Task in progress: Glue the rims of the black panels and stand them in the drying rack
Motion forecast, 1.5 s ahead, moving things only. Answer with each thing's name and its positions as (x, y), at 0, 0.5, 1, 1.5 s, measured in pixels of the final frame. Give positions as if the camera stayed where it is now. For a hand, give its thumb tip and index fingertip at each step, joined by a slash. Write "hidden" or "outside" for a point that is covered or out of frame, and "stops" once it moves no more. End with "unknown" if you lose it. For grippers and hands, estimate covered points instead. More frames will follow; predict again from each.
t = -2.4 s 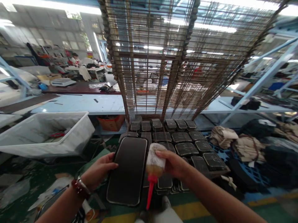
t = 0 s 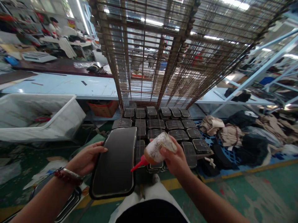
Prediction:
black panel with pale rim: (115, 161) (114, 157) (134, 158) (133, 155)
glue bottle with red nozzle: (158, 149) (159, 152) (155, 128) (161, 128)
left hand: (110, 152)/(111, 144) (105, 149)/(106, 143) (123, 152)/(125, 143) (123, 148)/(124, 140)
right hand: (161, 149)/(162, 138) (162, 152)/(162, 141) (157, 124)/(160, 122) (161, 128)/(165, 123)

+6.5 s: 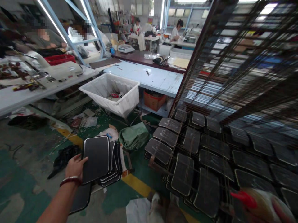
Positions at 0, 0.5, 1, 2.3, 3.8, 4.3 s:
black panel with pale rim: hidden (202, 211) outside outside outside outside

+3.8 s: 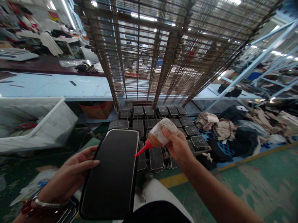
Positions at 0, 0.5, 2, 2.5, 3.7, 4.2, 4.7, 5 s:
glue bottle with red nozzle: (162, 133) (156, 146) (161, 143) (165, 136) (133, 163) (136, 167) (161, 134) (166, 126)
black panel with pale rim: (112, 173) (110, 170) (119, 153) (119, 155) hidden (110, 172) (110, 176) (114, 180)
left hand: (106, 162)/(104, 147) (103, 158)/(103, 147) (104, 162)/(101, 159) (106, 165)/(101, 162) unknown
right hand: (164, 129)/(164, 128) (157, 143)/(158, 136) (164, 141)/(164, 137) (168, 135)/(170, 130) (137, 154)/(133, 153) (135, 160)/(129, 157) (164, 128)/(160, 127) (170, 123)/(169, 119)

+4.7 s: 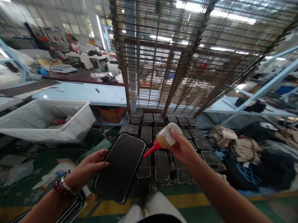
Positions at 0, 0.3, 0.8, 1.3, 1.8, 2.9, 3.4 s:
glue bottle with red nozzle: (168, 137) (172, 130) (174, 133) (173, 139) (170, 148) (167, 159) (164, 136)
black panel with pale rim: (121, 167) (124, 171) (125, 169) (129, 165) (129, 165) (130, 157) (148, 157)
left hand: (114, 165)/(114, 153) (113, 169)/(114, 155) (118, 164)/(117, 153) (124, 158)/(124, 151) (127, 156)/(127, 150) (122, 153)/(123, 147) (141, 151)/(140, 146)
right hand: (170, 132)/(167, 131) (175, 127)/(175, 125) (177, 129)/(176, 128) (176, 135)/(175, 134) (173, 145)/(174, 141) (171, 155)/(171, 152) (164, 135)/(167, 132)

